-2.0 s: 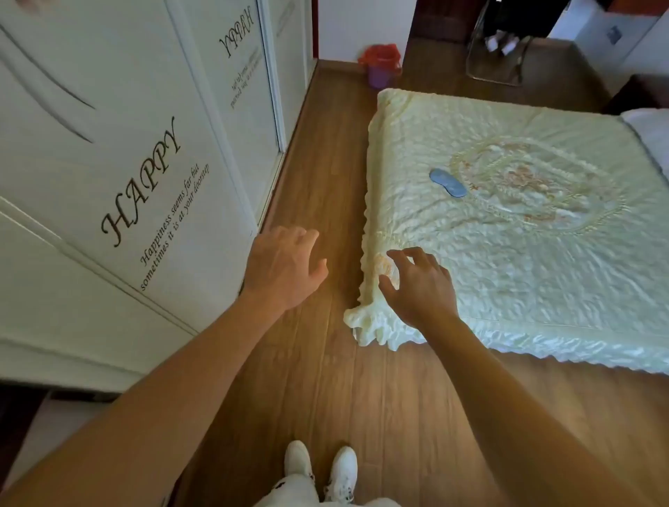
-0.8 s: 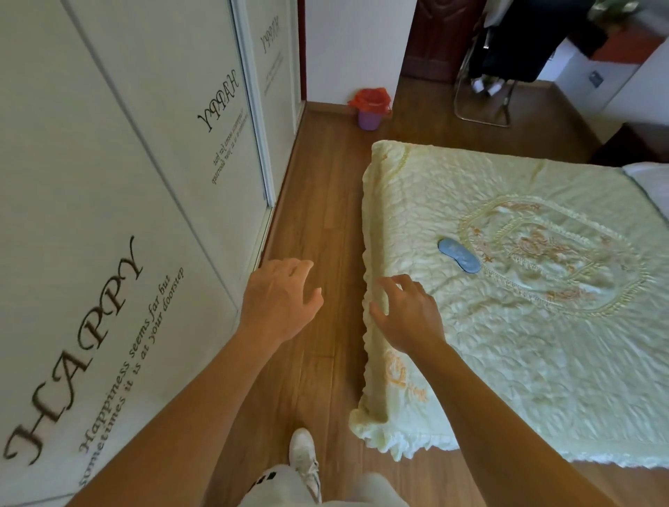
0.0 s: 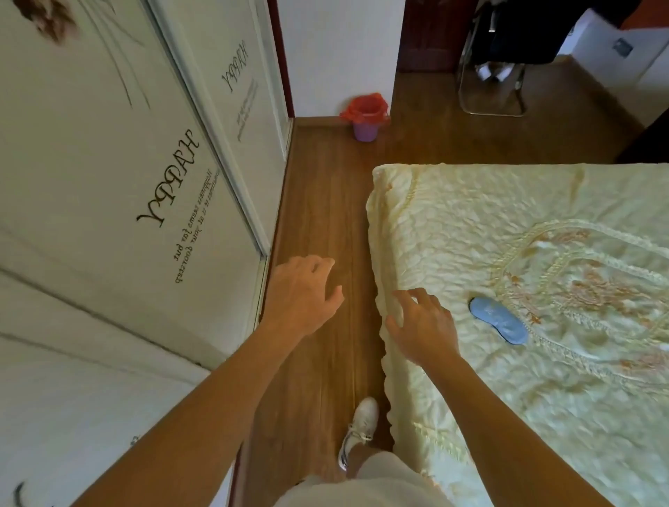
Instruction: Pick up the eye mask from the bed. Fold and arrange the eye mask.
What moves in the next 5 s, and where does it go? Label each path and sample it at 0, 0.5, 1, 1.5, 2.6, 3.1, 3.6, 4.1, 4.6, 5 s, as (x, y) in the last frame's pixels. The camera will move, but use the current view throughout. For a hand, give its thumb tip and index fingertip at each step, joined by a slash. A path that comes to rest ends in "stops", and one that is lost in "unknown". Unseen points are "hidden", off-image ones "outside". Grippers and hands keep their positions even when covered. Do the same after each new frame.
blue eye mask with black lining: (499, 319) (499, 319) (499, 319) (499, 319) (533, 326) (632, 287) outside outside (655, 271) (661, 267)
left hand: (340, 286)/(329, 262) (457, 222)/(450, 208) (529, 269)/(534, 261) (500, 304)/(502, 296) (517, 323)/(515, 322) (631, 295)/(628, 298) outside outside (668, 247)/outside (662, 267)/outside
right hand: (389, 315)/(395, 293) (476, 259)/(486, 250) (550, 316)/(569, 318) (518, 330)/(536, 330) (542, 328)/(544, 325) outside outside outside outside outside

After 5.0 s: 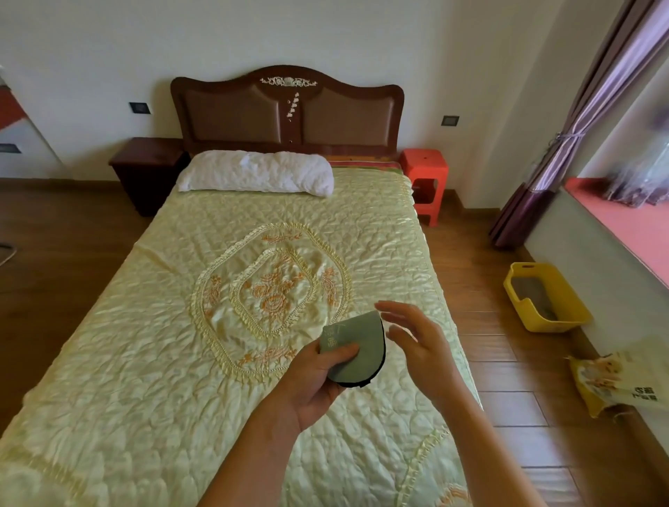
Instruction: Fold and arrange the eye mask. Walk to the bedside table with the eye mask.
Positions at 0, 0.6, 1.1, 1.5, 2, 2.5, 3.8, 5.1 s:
blue eye mask with black lining: (354, 348) (305, 379) (204, 451) outside outside outside outside outside
left hand: (358, 351)/(362, 339) (309, 374)/(310, 367) (199, 443)/(202, 434) outside outside outside outside outside
right hand: (391, 331)/(374, 310) (329, 368)/(321, 370) (219, 422)/(213, 434) outside outside outside outside outside

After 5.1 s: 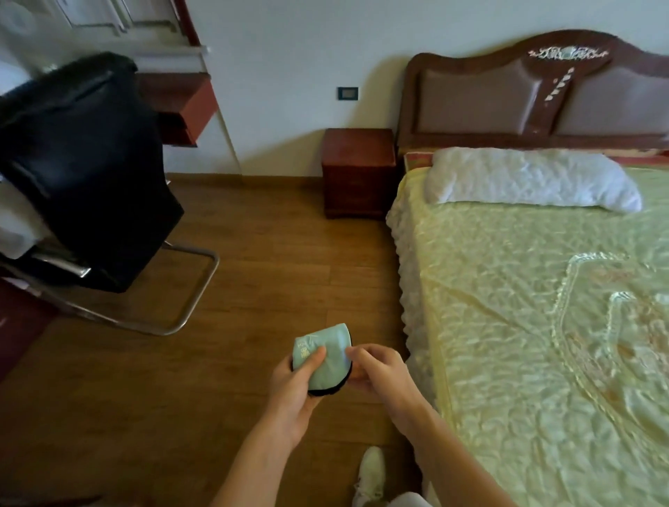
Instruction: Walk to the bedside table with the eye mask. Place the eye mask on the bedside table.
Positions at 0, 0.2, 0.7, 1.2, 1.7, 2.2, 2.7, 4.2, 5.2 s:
blue eye mask with black lining: (323, 359) (348, 287) (353, 196) (345, 127) (355, 97) (369, 71) (365, 77) (358, 143) (359, 138)
left hand: (327, 355)/(323, 349) (352, 280)/(346, 282) (356, 192)/(353, 197) (347, 120)/(346, 126) (357, 93)/(354, 99) (369, 69)/(367, 72) (365, 76)/(363, 80) (357, 144)/(351, 145) (361, 149)/(360, 142)
right hand: (346, 350)/(339, 357) (366, 282)/(359, 291) (371, 191)/(364, 201) (358, 122)/(355, 133) (366, 91)/(363, 101) (378, 68)/(376, 74) (372, 77)/(371, 81) (371, 155)/(372, 153) (371, 163)/(373, 158)

